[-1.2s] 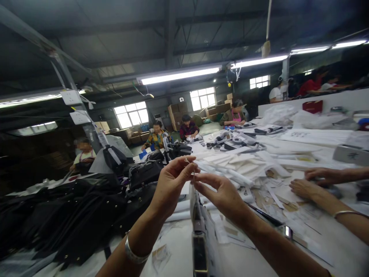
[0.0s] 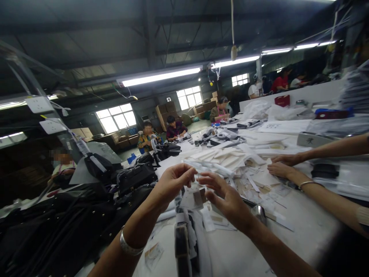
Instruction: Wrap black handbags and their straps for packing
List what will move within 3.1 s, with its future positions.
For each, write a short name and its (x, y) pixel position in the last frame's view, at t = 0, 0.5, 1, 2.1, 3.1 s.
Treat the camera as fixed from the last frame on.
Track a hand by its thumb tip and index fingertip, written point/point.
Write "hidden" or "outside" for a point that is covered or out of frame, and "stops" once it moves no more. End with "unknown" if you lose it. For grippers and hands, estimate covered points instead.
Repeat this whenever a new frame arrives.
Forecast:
black handbag with wrapped buckle strap: (186, 245) (186, 245) (186, 245) (186, 245) (186, 273)
small brown tag in clear plastic: (199, 198) (213, 194) (220, 201) hidden hidden
left hand: (200, 169)/(197, 178) (197, 169)/(193, 179) (197, 174)/(194, 185) (176, 251)/(179, 254) (182, 276)/outside
right hand: (204, 191)/(202, 176) (217, 190)/(214, 188) (226, 202)/(223, 200) (213, 249)/(216, 265) outside

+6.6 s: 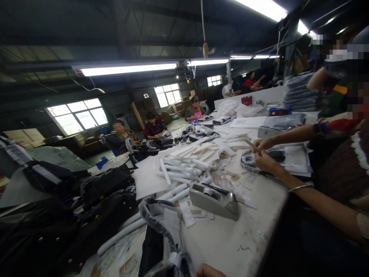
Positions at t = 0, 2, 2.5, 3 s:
black handbag with gold clasp: (110, 215) (109, 215) (76, 190) (116, 211)

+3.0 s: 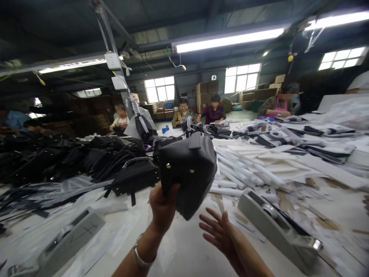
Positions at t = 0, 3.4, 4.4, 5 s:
black handbag with gold clasp: (188, 173) (189, 112) outside outside
left hand: (177, 183)/(175, 193) (179, 85)/(184, 87) (210, 223)/(208, 216) outside/(182, 270)

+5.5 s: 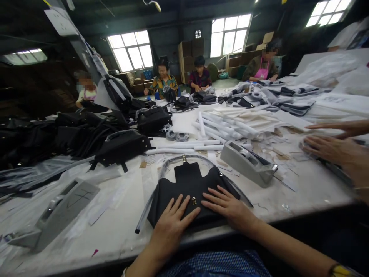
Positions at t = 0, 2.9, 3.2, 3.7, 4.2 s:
white foam wrapping sheet: (184, 122) (178, 148) (195, 170) (176, 179) (180, 199)
left hand: (183, 219)/(201, 208) (197, 220)/(199, 207) (191, 219)/(198, 205) (192, 220)/(199, 207) unknown
right hand: (221, 208)/(202, 202) (206, 147)/(196, 151) (223, 177)/(206, 176) (198, 197)/(186, 186) (210, 211)/(194, 201)

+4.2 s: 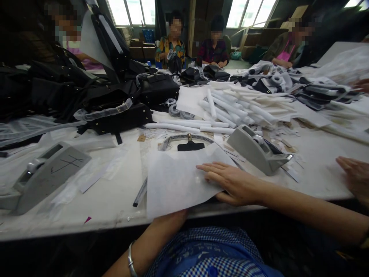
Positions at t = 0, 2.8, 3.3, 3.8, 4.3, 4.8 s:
black handbag with gold clasp: hidden (194, 173) (196, 173) (199, 177) (195, 173) (195, 164)
white foam wrapping sheet: (184, 178) (191, 176) (197, 173) (198, 179) (192, 176) (195, 165)
right hand: (217, 194)/(200, 182) (218, 199)/(203, 178) (212, 200)/(203, 183) (206, 187)/(197, 171) (206, 194)/(197, 176) (210, 171)/(203, 156)

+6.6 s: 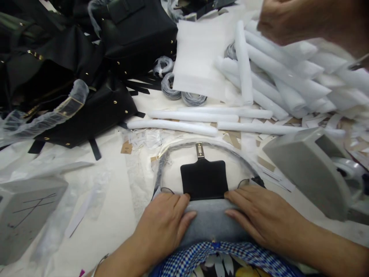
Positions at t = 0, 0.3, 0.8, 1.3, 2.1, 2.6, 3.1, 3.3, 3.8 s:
black handbag with gold clasp: (208, 212) (208, 213) (208, 213) (207, 212) (211, 228) (211, 239) (212, 235) (208, 255) (209, 240)
white foam wrapping sheet: (209, 220) (209, 220) (209, 218) (208, 218) (217, 237) (211, 248) (220, 241) (216, 247) (211, 243)
left hand: (193, 214)/(188, 210) (191, 204)/(183, 210) (188, 201)/(185, 202) (188, 199)/(188, 193) (210, 256)/(211, 217) (214, 275)/(212, 223) (213, 270)/(211, 221) (212, 267)/(213, 224) (212, 265)/(208, 224)
right hand: (230, 211)/(230, 207) (227, 200)/(233, 207) (225, 197)/(229, 202) (224, 190)/(228, 196) (224, 197)/(225, 190) (228, 259)/(212, 223) (204, 173)/(199, 160) (226, 255)/(209, 250) (216, 255)/(209, 240)

